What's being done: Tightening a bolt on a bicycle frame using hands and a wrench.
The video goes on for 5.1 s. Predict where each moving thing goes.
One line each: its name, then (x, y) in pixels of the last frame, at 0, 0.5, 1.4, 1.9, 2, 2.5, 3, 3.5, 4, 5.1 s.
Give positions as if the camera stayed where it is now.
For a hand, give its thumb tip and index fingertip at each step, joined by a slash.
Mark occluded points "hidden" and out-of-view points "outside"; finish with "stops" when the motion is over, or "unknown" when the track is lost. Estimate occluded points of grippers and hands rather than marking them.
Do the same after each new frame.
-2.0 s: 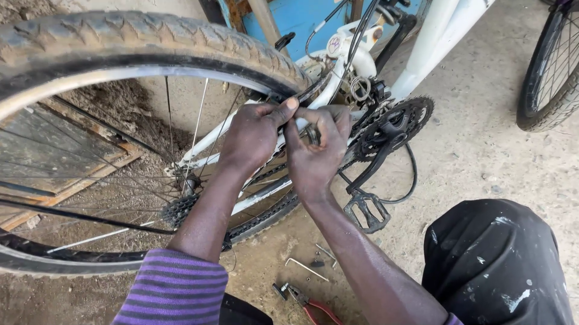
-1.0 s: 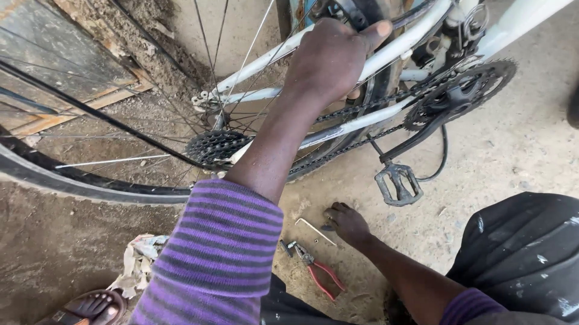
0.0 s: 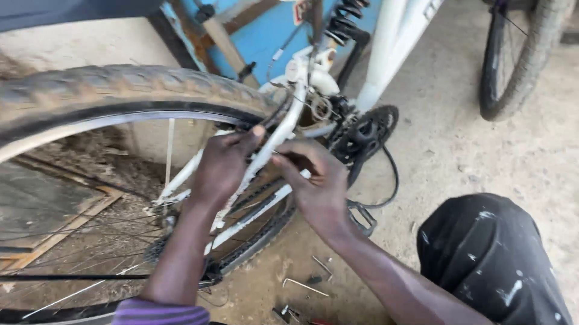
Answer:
left hand: (265, 130)/(267, 140) (261, 127)/(273, 145) (264, 131)/(267, 156) (259, 134)/(252, 167) (260, 132)/(241, 169) (259, 131)/(270, 149) (259, 127)/(261, 135) (262, 124)/(264, 134) (260, 125)/(267, 141) (260, 127)/(269, 147)
right hand: (267, 159)/(271, 146) (262, 142)/(267, 136) (289, 226)/(286, 228) (340, 253)/(334, 251) (334, 261)/(326, 254) (296, 255)/(296, 252) (268, 153)/(269, 145) (259, 146)/(265, 141) (259, 147)/(267, 146) (260, 149)/(263, 142)

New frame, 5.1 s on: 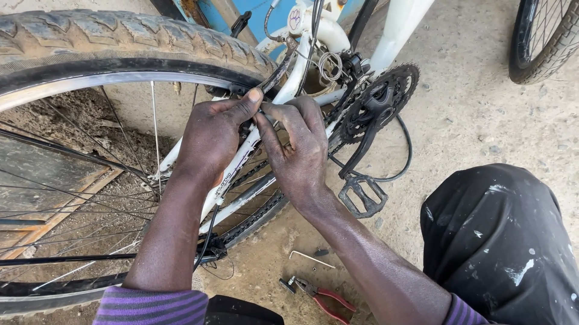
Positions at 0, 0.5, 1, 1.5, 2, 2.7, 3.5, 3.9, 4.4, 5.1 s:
left hand: (260, 88)/(271, 113) (262, 87)/(271, 105) (263, 86)/(270, 100) (264, 88)/(269, 102) (263, 89)/(268, 105) (265, 87)/(270, 103) (262, 89)/(268, 106) (261, 90)/(267, 109) (260, 87)/(270, 105) (259, 87)/(270, 110)

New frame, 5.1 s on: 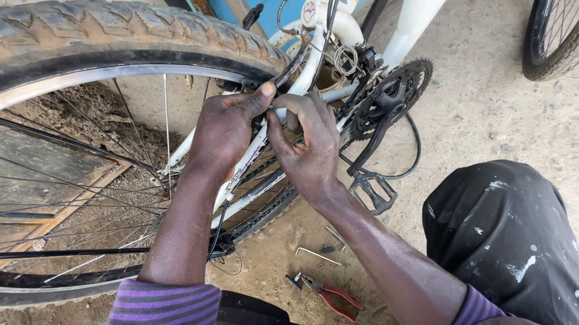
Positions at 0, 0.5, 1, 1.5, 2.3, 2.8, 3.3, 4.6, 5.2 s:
left hand: (273, 79)/(283, 104) (270, 81)/(279, 108) (270, 79)/(281, 111) (274, 79)/(281, 101) (274, 78)/(283, 98) (272, 76)/(284, 108) (274, 76)/(286, 103) (265, 93)/(266, 107) (271, 88)/(275, 108)
right hand: (271, 113)/(273, 104) (272, 112)/(277, 100) (272, 109)/(284, 103) (272, 108)/(281, 106) (274, 106)/(278, 102) (272, 108)/(278, 94) (275, 106)/(278, 101) (284, 112)/(280, 111) (282, 111)/(275, 90)

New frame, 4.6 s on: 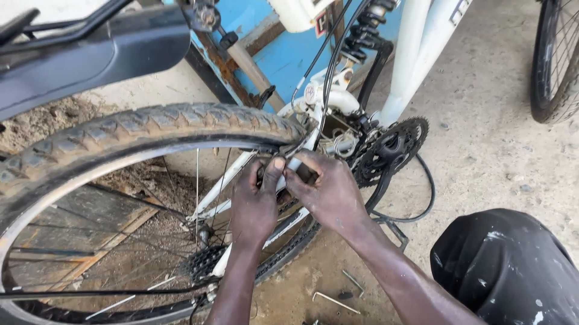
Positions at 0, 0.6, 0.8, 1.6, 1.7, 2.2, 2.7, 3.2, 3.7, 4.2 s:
short dark hex key: (354, 282) (354, 282) (354, 282) (354, 282) (354, 282) hidden hidden hidden (321, 266) (266, 204)
left hand: (271, 160)/(274, 167) (276, 156)/(280, 169) (277, 155)/(282, 167) (275, 152)/(285, 167) (276, 154)/(287, 168) (273, 160)/(282, 170) (280, 154)/(289, 165) (276, 162)/(286, 170) (271, 157)/(285, 172) (269, 163)/(281, 191)
right hand: (287, 174)/(284, 172) (284, 174)/(280, 156) (280, 167)/(284, 154) (316, 143)/(304, 136) (313, 149)/(300, 140) (305, 189)/(297, 188) (295, 170)/(286, 165) (338, 275)/(343, 278) (331, 277)/(336, 262) (286, 203)/(285, 195)

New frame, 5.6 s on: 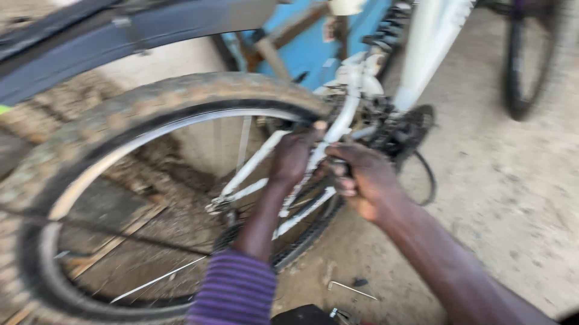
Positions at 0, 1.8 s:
short dark hex key: (327, 160) (338, 146)
left hand: (328, 130)/(326, 141) (314, 119)/(302, 153)

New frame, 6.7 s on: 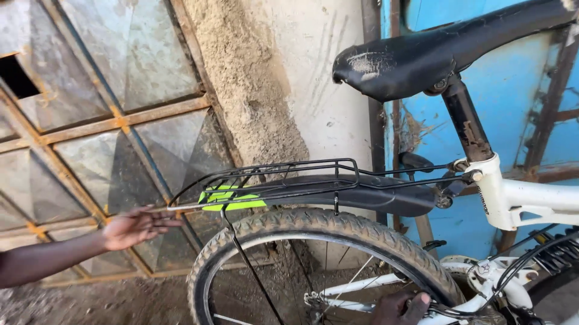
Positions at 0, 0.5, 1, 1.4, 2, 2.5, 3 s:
left hand: (427, 289)/(419, 312) (428, 292)/(430, 301) (429, 298)/outside (421, 301)/(434, 319) unknown

